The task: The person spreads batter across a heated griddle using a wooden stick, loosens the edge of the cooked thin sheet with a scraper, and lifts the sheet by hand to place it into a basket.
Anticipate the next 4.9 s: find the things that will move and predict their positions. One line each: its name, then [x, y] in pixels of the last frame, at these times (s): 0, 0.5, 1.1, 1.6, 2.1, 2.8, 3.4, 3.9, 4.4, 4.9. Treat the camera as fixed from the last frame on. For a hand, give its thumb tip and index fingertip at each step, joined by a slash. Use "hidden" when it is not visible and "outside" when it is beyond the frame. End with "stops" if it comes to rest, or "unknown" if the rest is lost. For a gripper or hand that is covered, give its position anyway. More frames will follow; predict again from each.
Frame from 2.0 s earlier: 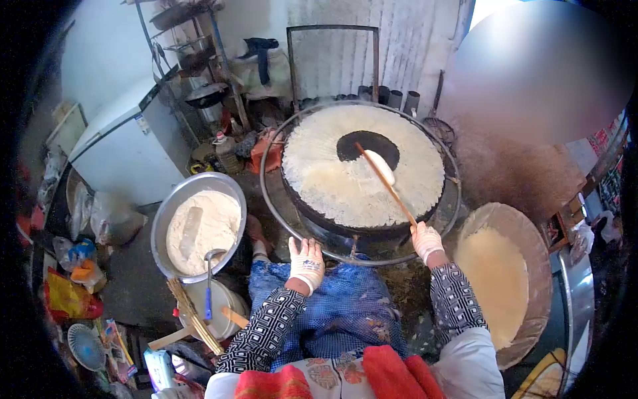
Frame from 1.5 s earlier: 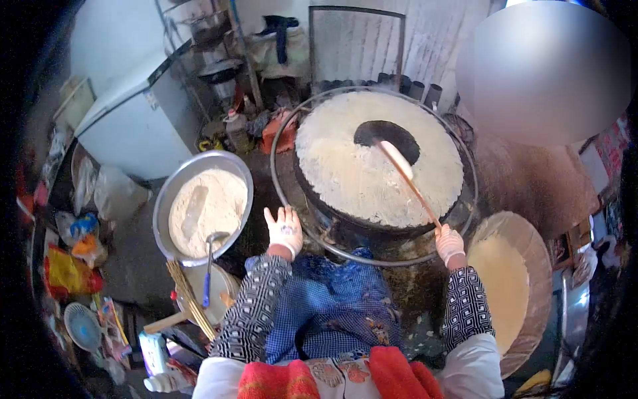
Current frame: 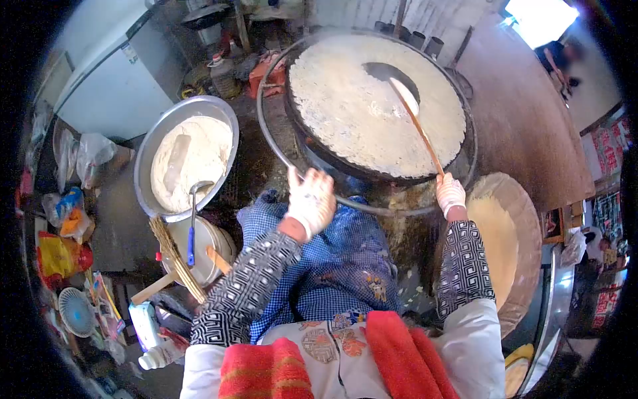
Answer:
round rotating griddle with metal ring: [374, 112] [391, 113] [406, 119] [405, 123] [383, 109] [390, 112] [395, 110] [382, 109] [375, 109] [373, 108]
thin brown wooden spreading stick: [417, 128] [419, 136] [432, 147] [439, 148] [432, 132] [435, 134] [434, 140] [421, 137] [413, 123] [409, 138]
left hand: [329, 199]/[325, 176] [326, 202]/[319, 181] [338, 197]/[336, 180] [338, 235]/[334, 208] [280, 176]/[278, 152] [312, 201]/[305, 175] [364, 223]/[365, 204] [314, 193]/[312, 182] [268, 146]/[267, 147] [268, 142]/[266, 142]
right hand: [439, 176]/[444, 180] [442, 187]/[448, 190] [453, 198]/[457, 201] [450, 196]/[450, 200] [450, 179]/[454, 184] [448, 179]/[451, 184] [450, 187]/[453, 193] [447, 189]/[452, 193] [438, 160]/[441, 177] [426, 215]/[439, 194]

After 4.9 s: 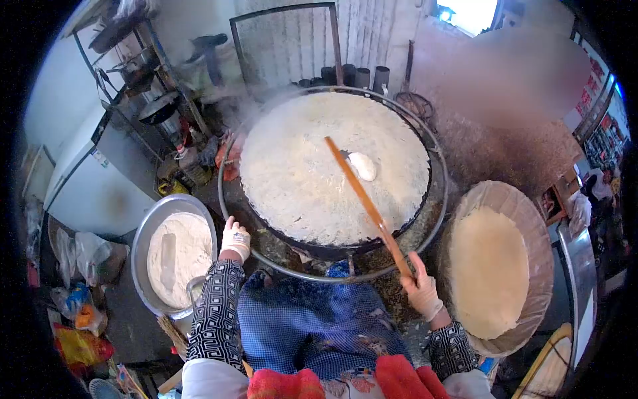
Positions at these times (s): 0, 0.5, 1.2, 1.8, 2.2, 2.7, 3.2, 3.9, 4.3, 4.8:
thin brown wooden spreading stick: [370, 207] [380, 194] [358, 196] [358, 222] [340, 223] [294, 227] [363, 206] [314, 216] [380, 208] [403, 209]
metal ladle with blue handle: [191, 291] [191, 291] [194, 303] [173, 288] [272, 176] [271, 205] [195, 294] [193, 301] stops
left hand: [243, 239]/[242, 238] [365, 303]/[357, 279] [208, 322]/[196, 311] [201, 324]/[183, 311] [282, 213]/[267, 195] [301, 226]/[296, 220] [201, 304]/[201, 304] [237, 245]/[243, 222] [322, 287]/[311, 274] [336, 356]/[329, 346]
right hand: [405, 277]/[413, 254] [392, 243]/[391, 228] [363, 242]/[364, 229] [357, 262]/[359, 249] [345, 266]/[345, 250] [328, 286]/[322, 269] [388, 262]/[387, 246] [341, 276]/[336, 261] [380, 271]/[384, 252] [398, 264]/[399, 250]

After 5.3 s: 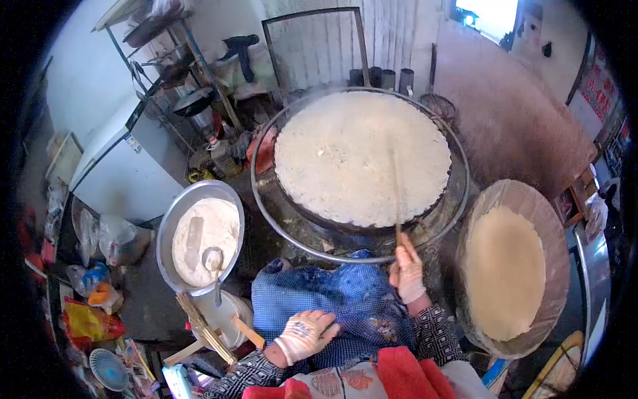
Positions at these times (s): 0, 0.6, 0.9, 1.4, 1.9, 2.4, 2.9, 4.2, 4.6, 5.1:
thin brown wooden spreading stick: [397, 198] [403, 183] [337, 203] [359, 183] [332, 208] [391, 195] [326, 217] [392, 201] [428, 139] [435, 178]
left hand: [336, 330]/[333, 319] [312, 273]/[304, 262] [316, 252]/[304, 242] [346, 266]/[338, 255] [346, 263]/[348, 254] [342, 265]/[339, 257] [365, 262]/[366, 253] [330, 264]/[326, 254] [279, 231]/[280, 233] [273, 221]/[273, 221]
right hand: [398, 248]/[399, 236] [404, 236]/[406, 224] [361, 256]/[360, 243] [397, 233]/[391, 214] [352, 258]/[352, 244] [420, 244]/[417, 223] [364, 259]/[361, 246] [433, 243]/[427, 226] [453, 177]/[450, 166] [449, 225]/[453, 206]

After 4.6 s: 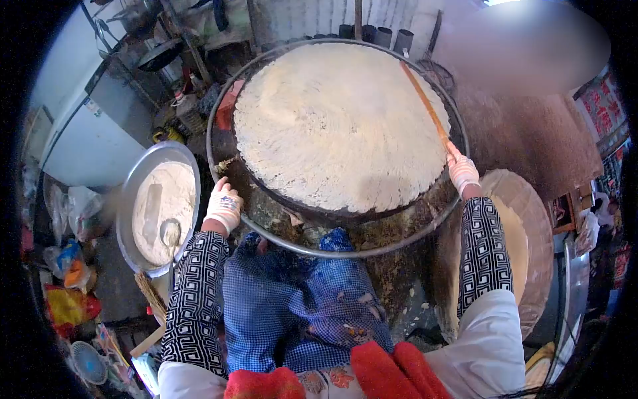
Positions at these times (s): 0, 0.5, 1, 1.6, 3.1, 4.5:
thin brown wooden spreading stick: [428, 108] [433, 157] [216, 320] [158, 341] hidden hidden
broad orange wooden slat: [202, 324] [202, 324] [202, 324] [200, 330] [418, 218] [389, 221]
left hand: [234, 206]/[235, 208] [228, 193]/[229, 192] [338, 294]/[336, 292] [305, 317]/[306, 309] [422, 278]/[436, 255] [395, 252]/[402, 184]
right hand: [450, 157]/[449, 144] [441, 216]/[449, 193] [298, 372]/[296, 367] [208, 356]/[210, 351] [420, 331]/[433, 305] [386, 338]/[399, 317]

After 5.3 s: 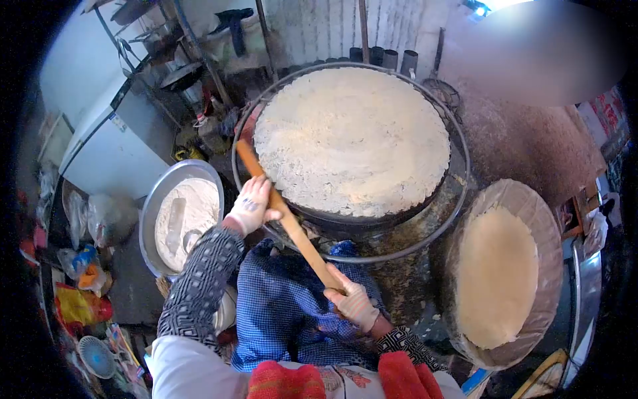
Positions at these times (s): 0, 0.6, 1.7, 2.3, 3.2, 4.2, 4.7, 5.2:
broad orange wooden slat: [291, 224] [420, 211] [351, 222] [435, 242] [307, 184] [364, 234] [324, 204] [288, 220]
left hand: [281, 216]/[268, 180] [316, 260]/[304, 245] [346, 221]/[342, 180] [436, 259]/[446, 210] [303, 182]/[293, 147] [362, 236]/[357, 194] [281, 245]/[273, 228] [351, 292]/[348, 275]
right hand: [328, 293]/[330, 267] [423, 292]/[436, 273] [377, 304]/[374, 286] [410, 343]/[420, 327] [336, 254]/[338, 238] [387, 320]/[383, 302] [354, 288]/[360, 265] [334, 301]/[337, 281]

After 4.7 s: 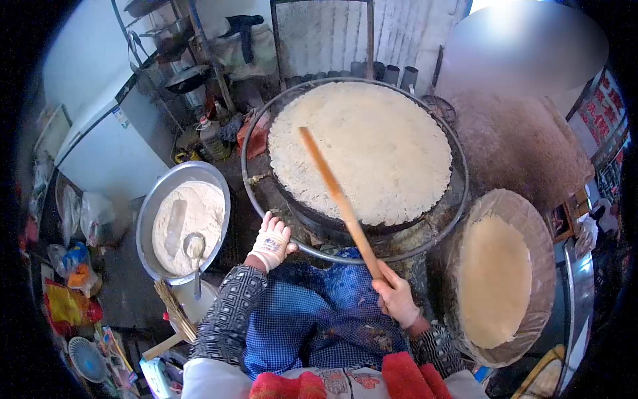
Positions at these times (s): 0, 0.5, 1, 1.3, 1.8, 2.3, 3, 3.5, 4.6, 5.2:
broad orange wooden slat: [343, 205] [307, 220] [361, 252] [332, 238] [433, 237] [387, 194] [364, 240] [348, 190] [407, 238] [381, 218]
left hand: [294, 247]/[286, 230] [366, 290]/[363, 275] [366, 267]/[359, 223] [325, 238]/[317, 201] [428, 238]/[439, 202] [382, 196]/[377, 165] [367, 262]/[359, 209] [347, 188]/[341, 159] [413, 258]/[416, 216] [377, 212]/[371, 170]
right hand: [373, 285]/[376, 263] [353, 298]/[353, 280] [388, 340]/[388, 323] [364, 310]/[363, 289] [422, 317]/[429, 303] [418, 264]/[410, 253] [387, 338]/[396, 317] [373, 258]/[370, 247] [422, 343]/[427, 327] [397, 303]/[402, 286]

